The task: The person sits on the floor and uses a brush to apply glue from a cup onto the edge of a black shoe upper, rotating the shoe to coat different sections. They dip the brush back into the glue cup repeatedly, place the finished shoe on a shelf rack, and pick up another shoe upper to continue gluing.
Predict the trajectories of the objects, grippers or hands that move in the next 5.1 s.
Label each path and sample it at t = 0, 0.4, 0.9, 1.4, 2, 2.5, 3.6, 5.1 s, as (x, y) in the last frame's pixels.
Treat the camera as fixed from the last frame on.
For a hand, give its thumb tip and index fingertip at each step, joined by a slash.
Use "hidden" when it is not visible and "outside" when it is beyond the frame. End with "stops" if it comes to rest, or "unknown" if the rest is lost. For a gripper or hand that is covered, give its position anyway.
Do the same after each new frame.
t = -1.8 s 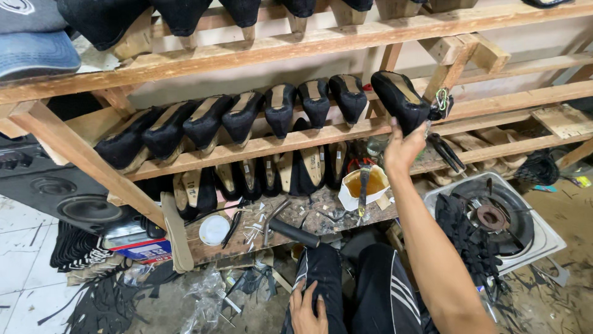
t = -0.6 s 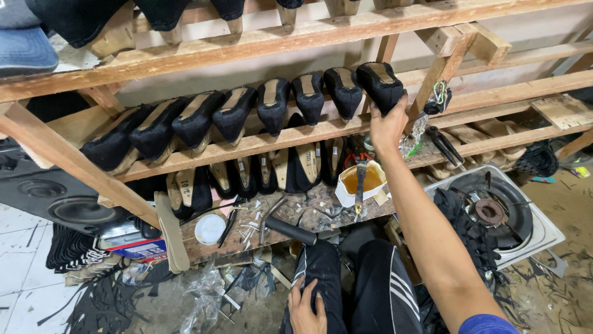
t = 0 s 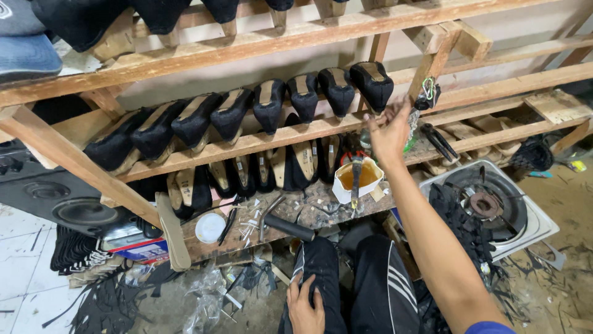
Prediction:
glue brush with yellow-tipped handle: (355, 186) (354, 186) (397, 154) (408, 255) (433, 268) (430, 301) (376, 250) (372, 167)
black shoe upper on a wooden last: (304, 161) (304, 161) (304, 161) (297, 155) (290, 215) outside (281, 284) (297, 284)
left hand: (315, 290)/(312, 275) (317, 291)/(313, 277) (309, 287)/(305, 272) (320, 170)/(294, 155) (276, 234)/(277, 225) (268, 304)/(270, 252) (248, 281)/(289, 257) (271, 282)/(298, 267)
right hand: (371, 116)/(409, 93) (367, 176)/(350, 172) (389, 156)/(393, 146) (400, 254)/(395, 241) (415, 265)/(421, 241) outside/(449, 263) (372, 252)/(367, 248) (371, 182)/(376, 177)

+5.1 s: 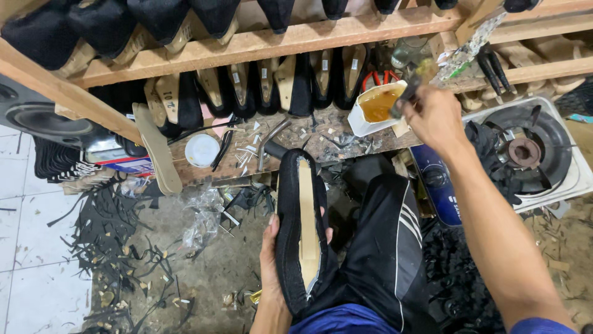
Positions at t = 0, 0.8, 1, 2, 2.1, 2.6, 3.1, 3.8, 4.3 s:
glue brush with yellow-tipped handle: (412, 87) (467, 163) (426, 214) (423, 244) (421, 250) (428, 276) (417, 304) (401, 333) outside
black shoe upper on a wooden last: (302, 230) (326, 230) (331, 236) (324, 240) (323, 238) (322, 234) (319, 232) (314, 231) (314, 229)
left hand: (271, 217)/(302, 202) (299, 217)/(334, 198) (301, 227)/(342, 213) (297, 235)/(339, 226) (294, 237)/(336, 225) (295, 235)/(330, 226) (291, 234)/(321, 226) (287, 228)/(331, 219) (287, 229)/(331, 223)
right hand: (401, 108)/(409, 102) (422, 181)/(419, 172) (378, 207)/(385, 192) (371, 224)/(375, 213) (370, 231)/(376, 222) (372, 247)/(382, 241) (361, 273)/(371, 264) (355, 299)/(360, 286) (363, 309)/(360, 294)

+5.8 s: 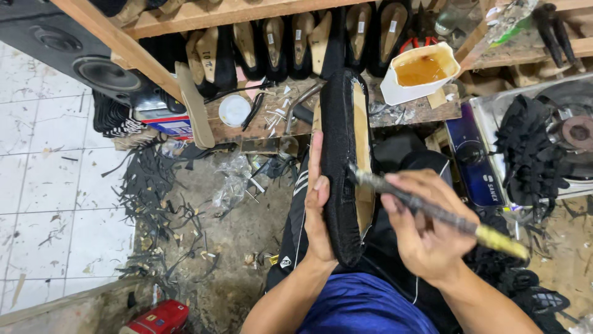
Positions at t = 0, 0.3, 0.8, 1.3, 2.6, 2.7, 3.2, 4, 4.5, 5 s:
glue brush with yellow-tipped handle: (435, 212) (444, 212) (446, 210) (434, 237) (395, 289) (396, 297) (445, 289) (456, 109) (438, 51) (458, 68)
black shoe upper on a wooden last: (346, 167) (343, 171) (344, 175) (344, 177) (346, 181) (344, 182) (344, 182) (366, 178) (335, 174) (352, 166)
left hand: (321, 182)/(319, 132) (325, 192)/(319, 136) (326, 195)/(318, 137) (322, 193)/(319, 138) (318, 184)/(323, 141) (317, 182)/(321, 141) (311, 180)/(326, 141) (396, 236)/(328, 148) (355, 207)/(304, 153) (381, 197)/(331, 158)
right hand: (388, 195)/(396, 178) (387, 199)/(390, 183) (389, 203)/(392, 188) (381, 222)/(388, 210) (370, 261)/(366, 247) (365, 263)/(369, 255) (405, 265)/(397, 251) (446, 114)/(435, 113) (425, 67)/(441, 67) (445, 76)/(453, 73)

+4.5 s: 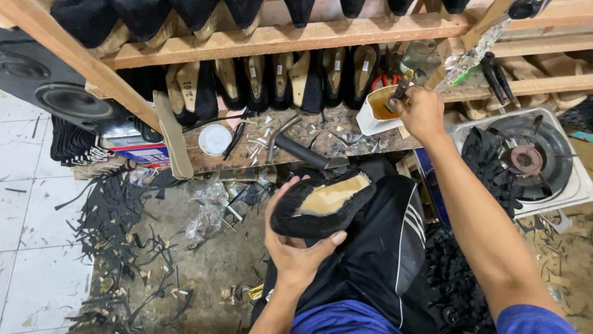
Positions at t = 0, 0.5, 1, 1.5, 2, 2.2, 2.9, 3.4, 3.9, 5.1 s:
glue brush with yellow-tipped handle: (402, 89) (421, 105) (446, 241) (457, 212) (456, 206) (454, 233) (457, 246) (461, 278) (462, 285) (460, 280)
black shoe upper on a wooden last: (322, 204) (338, 196) (348, 197) (344, 201) (344, 202) (343, 201) (347, 206) (348, 207) (348, 209) (356, 222)
left hand: (342, 236)/(291, 184) (365, 225)/(318, 190) (379, 232)/(340, 200) (376, 238)/(339, 208) (376, 239)/(342, 206) (374, 238)/(340, 204) (377, 244)/(339, 204) (375, 246)/(341, 204) (373, 245)/(339, 202) (377, 255)/(344, 194)
right hand: (392, 102)/(406, 103) (411, 112)/(417, 109) (396, 223)/(401, 205) (398, 218)/(398, 202) (397, 214)/(396, 199) (396, 239)/(397, 219) (399, 239)/(402, 226) (402, 248)/(403, 239) (405, 255)/(403, 241) (394, 247)/(397, 236)

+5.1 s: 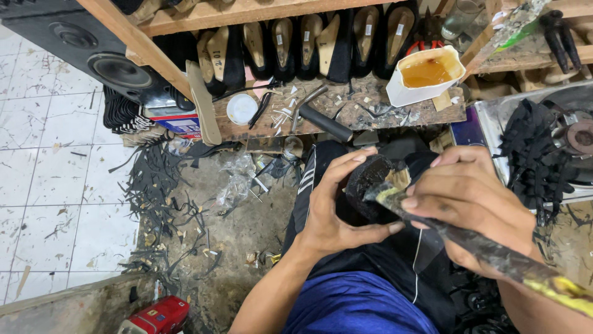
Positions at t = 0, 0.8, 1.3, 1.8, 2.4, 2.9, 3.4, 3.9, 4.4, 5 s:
glue brush with yellow-tipped handle: (480, 247) (471, 254) (474, 251) (468, 258) (469, 229) (519, 191) (546, 104) (446, 59) (474, 66) (483, 185)
black shoe upper on a wooden last: (375, 188) (379, 201) (378, 204) (378, 205) (377, 210) (340, 219) (331, 215) (325, 233) (347, 217) (364, 212)
left hand: (396, 224)/(363, 157) (394, 239)/(366, 166) (389, 237)/(366, 165) (387, 237)/(367, 167) (369, 227)/(371, 174) (299, 201)/(364, 155) (281, 168)/(333, 155) (280, 196)/(327, 185) (309, 197)/(327, 163) (339, 206)/(339, 154)
right hand: (412, 211)/(414, 199) (405, 213)/(406, 199) (405, 215)/(410, 202) (403, 224)/(403, 201) (414, 201)/(414, 185) (525, 206)/(530, 186) (470, 118)/(473, 107) (431, 75)/(444, 72) (446, 84)/(451, 79) (411, 170)/(423, 152)

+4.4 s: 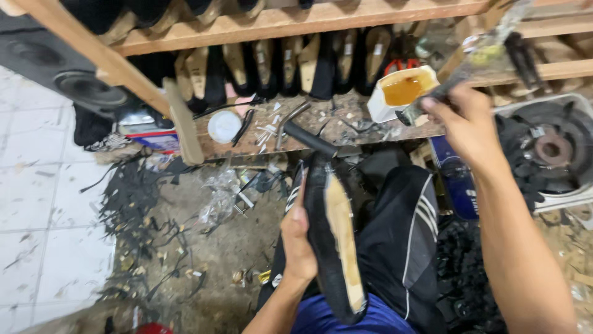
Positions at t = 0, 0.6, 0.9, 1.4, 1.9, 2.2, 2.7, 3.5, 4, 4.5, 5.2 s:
glue brush with yellow-tipped handle: (448, 86) (465, 210) (471, 202) (450, 229) (455, 240) (434, 274) (424, 284) (411, 290) (409, 304) (447, 219) (455, 157)
black shoe upper on a wooden last: (334, 237) (351, 235) (350, 239) (347, 243) (347, 247) (346, 250) (348, 254) (345, 256) (341, 255) (343, 251) (347, 253)
left hand: (295, 219)/(312, 181) (327, 231)/(324, 175) (333, 239)/(329, 183) (330, 237)/(328, 182) (325, 238)/(327, 180) (317, 234)/(324, 178) (311, 224)/(330, 175) (304, 224)/(332, 170) (307, 217)/(330, 172) (319, 226)/(330, 175) (329, 234)/(339, 179)
right hand: (423, 102)/(427, 97) (397, 195)/(407, 177) (402, 194)/(407, 178) (390, 213)/(394, 193) (394, 207)/(398, 197) (376, 228)/(384, 215) (375, 245)/(381, 227) (374, 257)/(374, 249) (371, 264)/(365, 253) (387, 239)/(382, 219) (406, 190)/(401, 178)

